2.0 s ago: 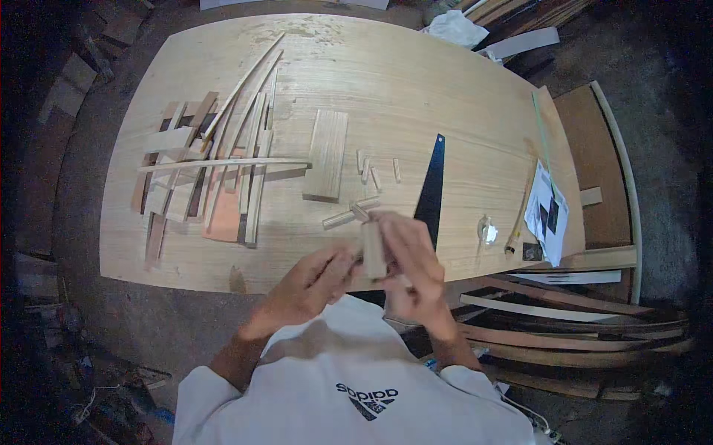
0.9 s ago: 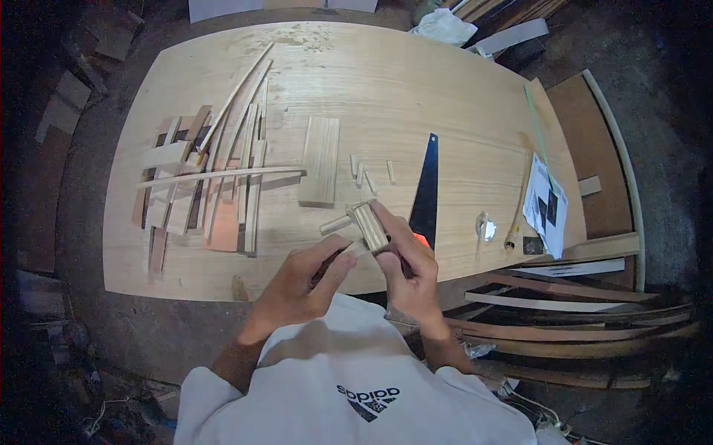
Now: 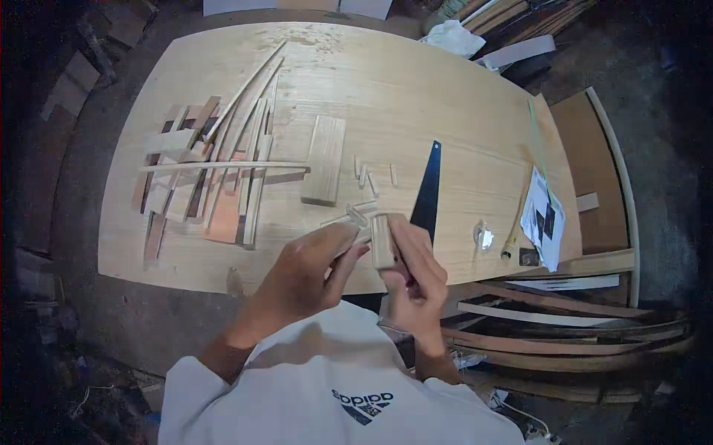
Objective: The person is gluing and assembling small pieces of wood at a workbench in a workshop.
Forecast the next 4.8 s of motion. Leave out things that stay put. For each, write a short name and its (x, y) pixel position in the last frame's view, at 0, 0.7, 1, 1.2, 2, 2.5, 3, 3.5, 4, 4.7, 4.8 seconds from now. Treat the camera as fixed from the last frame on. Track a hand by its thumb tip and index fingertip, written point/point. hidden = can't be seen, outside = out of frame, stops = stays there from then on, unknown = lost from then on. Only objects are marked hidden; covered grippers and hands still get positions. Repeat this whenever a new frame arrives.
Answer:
wooden sanding block with reddish sandpaper: (385, 243) (398, 216) (387, 227) (400, 222) (394, 235) (387, 237) (381, 224) (387, 229) (390, 231) (382, 223) (383, 218)
short pale wooden strip: (354, 240) (352, 230) (355, 237) (353, 236) (350, 244) (347, 239) (347, 236) (351, 235) (352, 231) (344, 221) (349, 236)
left hand: (357, 252)/(357, 237) (347, 241)/(347, 222) (350, 245)/(352, 225) (352, 247)/(351, 225) (352, 257)/(352, 235) (349, 254)/(350, 237) (351, 248)/(353, 241) (357, 245)/(356, 238) (359, 242)/(359, 231) (352, 235)/(351, 232) (350, 239)/(347, 234)
right hand: (381, 264)/(395, 220) (389, 245)/(405, 198) (385, 247)/(395, 199) (390, 249)/(406, 201) (389, 263)/(402, 215) (389, 246)/(390, 213) (378, 256)/(387, 209) (380, 251)/(395, 206) (382, 250)/(396, 209) (378, 247)/(391, 205) (379, 247)/(391, 205)

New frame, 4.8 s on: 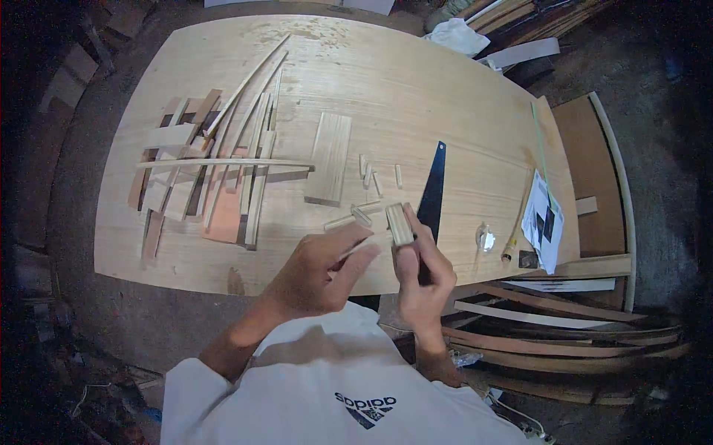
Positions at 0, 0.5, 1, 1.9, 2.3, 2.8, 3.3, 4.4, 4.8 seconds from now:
wooden sanding block with reddish sandpaper: (400, 227) (395, 222) (393, 223) (389, 225) (384, 231) (383, 221) (384, 221) (394, 224) (372, 227)
short pale wooden strip: (365, 245) (362, 246) (360, 240) (355, 240) (349, 225) (351, 231) (353, 230) (345, 238) (340, 239)
left hand: (366, 249)/(363, 243) (366, 254)/(365, 243) (364, 246)/(361, 244) (360, 248)/(362, 237) (352, 236)/(352, 230) (354, 237)/(356, 233) (357, 241)/(358, 233) (344, 250)/(351, 251) (347, 249)/(343, 246)
right hand: (394, 256)/(408, 214) (390, 254)/(404, 211) (386, 252)/(399, 211) (383, 251)/(396, 208) (380, 252)/(394, 209) (376, 253)/(392, 210) (376, 253)/(389, 211) (394, 241)/(400, 206) (365, 257)/(376, 207)

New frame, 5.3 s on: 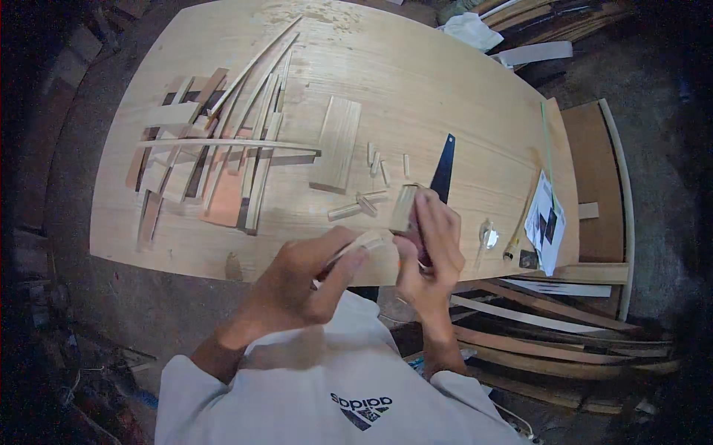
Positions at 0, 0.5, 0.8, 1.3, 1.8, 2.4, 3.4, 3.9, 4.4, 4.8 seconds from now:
wooden sanding block with reddish sandpaper: (407, 211) (432, 213) (441, 229) (441, 241) (429, 276) (434, 229) (447, 214) (450, 276) (458, 231) (439, 292)
short pale wooden strip: (362, 245) (389, 262) (390, 263) (387, 262) (386, 272) (382, 255) (409, 276) (396, 258) (404, 260) (410, 271)
left hand: (357, 259)/(356, 252) (387, 275)/(380, 269) (386, 274)/(393, 265) (381, 267)/(382, 266) (383, 280)/(392, 269) (376, 257)/(382, 276) (396, 293)/(410, 273) (388, 270)/(396, 263) (392, 262)/(402, 282) (408, 275)/(408, 271)
right hand: (403, 238)/(418, 197) (426, 240)/(443, 201) (433, 256)/(454, 213) (435, 266)/(446, 227) (416, 294)/(430, 261) (438, 239)/(448, 203) (441, 235)/(458, 201) (442, 280)/(456, 251) (442, 258)/(469, 220) (432, 301)/(448, 269)

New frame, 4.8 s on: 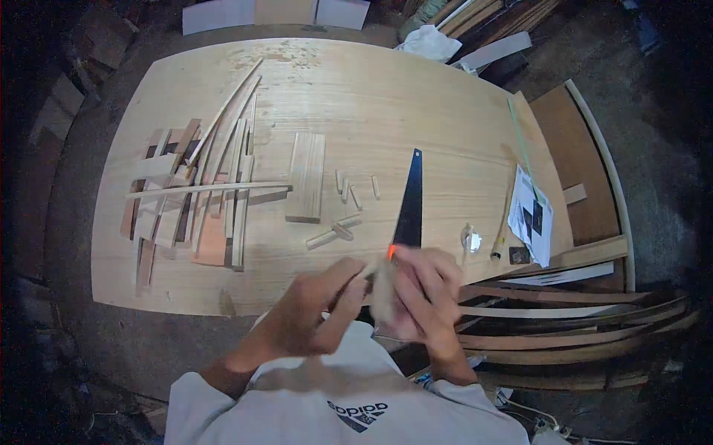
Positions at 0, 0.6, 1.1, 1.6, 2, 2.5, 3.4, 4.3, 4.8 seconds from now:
wooden sanding block with reddish sandpaper: (389, 294) (407, 201) (389, 251) (370, 289) (388, 232) (378, 279) (393, 236) (384, 294) (384, 274)
short pale wooden strip: (360, 278) (360, 269) (345, 258) (340, 272) (352, 273) (343, 289) (349, 267) (342, 277) (336, 267)
left hand: (356, 281)/(360, 279) (347, 280)/(348, 272) (338, 266)/(350, 265) (340, 280)/(357, 263) (343, 287)/(354, 267) (342, 299)/(355, 270) (333, 285)/(347, 258) (334, 290)/(347, 270) (327, 278)/(341, 257)
right hand: (388, 304)/(390, 270) (410, 220)/(414, 188) (422, 225)/(382, 216) (382, 298)/(370, 268) (401, 255)/(389, 221) (378, 288)/(369, 253) (399, 253)/(398, 219) (393, 301)/(384, 268) (387, 286)/(384, 245)

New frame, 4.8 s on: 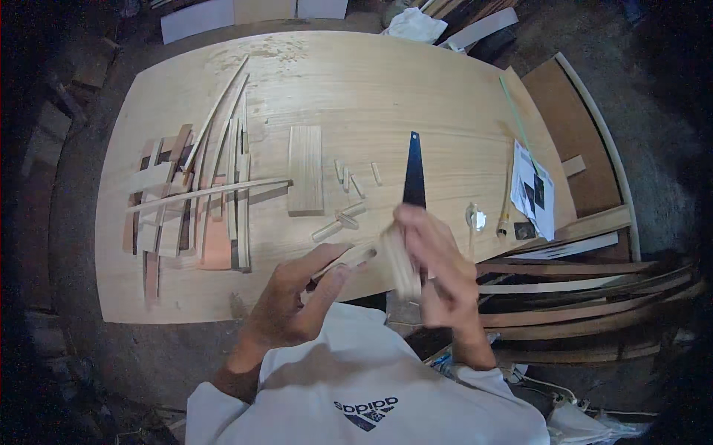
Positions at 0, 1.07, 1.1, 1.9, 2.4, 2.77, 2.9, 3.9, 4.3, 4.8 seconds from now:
wooden sanding block with reddish sandpaper: (402, 263) (410, 225) (410, 225) (395, 221) (394, 269) (389, 245) (410, 217) (406, 230) (386, 264) (394, 244)
short pale wooden strip: (351, 260) (360, 257) (361, 257) (363, 262) (360, 261) (359, 254) (369, 256) (363, 252) (354, 269) (363, 261)
left hand: (343, 272)/(355, 249) (347, 266)/(366, 264) (348, 267)/(367, 264) (349, 267)/(367, 273) (351, 272)/(354, 241) (347, 269)/(357, 244) (343, 268)/(355, 238) (355, 267)/(361, 246) (362, 275)/(371, 250) (361, 272)/(370, 246)
right hand: (405, 274)/(400, 233) (415, 246)/(419, 197) (415, 247)/(420, 197) (405, 261)/(397, 214) (409, 283)/(398, 242) (411, 257)/(398, 214) (416, 246)/(415, 199) (413, 257)/(413, 204) (400, 282)/(385, 242) (408, 262)/(393, 227)

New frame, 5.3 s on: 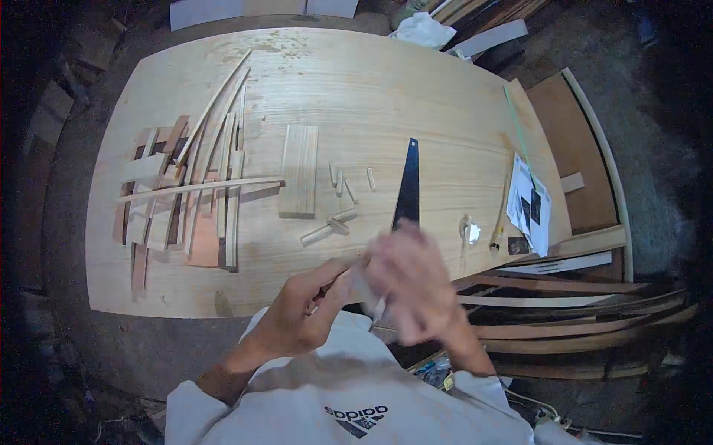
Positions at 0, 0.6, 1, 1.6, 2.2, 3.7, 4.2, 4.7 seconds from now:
wooden sanding block with reddish sandpaper: (377, 284) (388, 250) (408, 226) (392, 291) (373, 277) (376, 268) (388, 253) (428, 220)
short pale wooden strip: (341, 280) (352, 268) (351, 269) (349, 270) (336, 290) (333, 279) (343, 271) (350, 271)
left hand: (346, 289)/(357, 263) (335, 277)/(357, 271) (338, 283)/(350, 261) (339, 286)/(345, 260) (333, 296)/(351, 271) (332, 287)/(343, 266) (336, 285)/(343, 262) (335, 283)/(347, 262)
right hand: (389, 299)/(370, 267) (400, 268)/(390, 224) (408, 263)/(409, 211) (397, 302)/(389, 260) (387, 288)/(371, 258) (381, 297)/(366, 263) (394, 278)/(377, 248) (429, 247)/(431, 207)

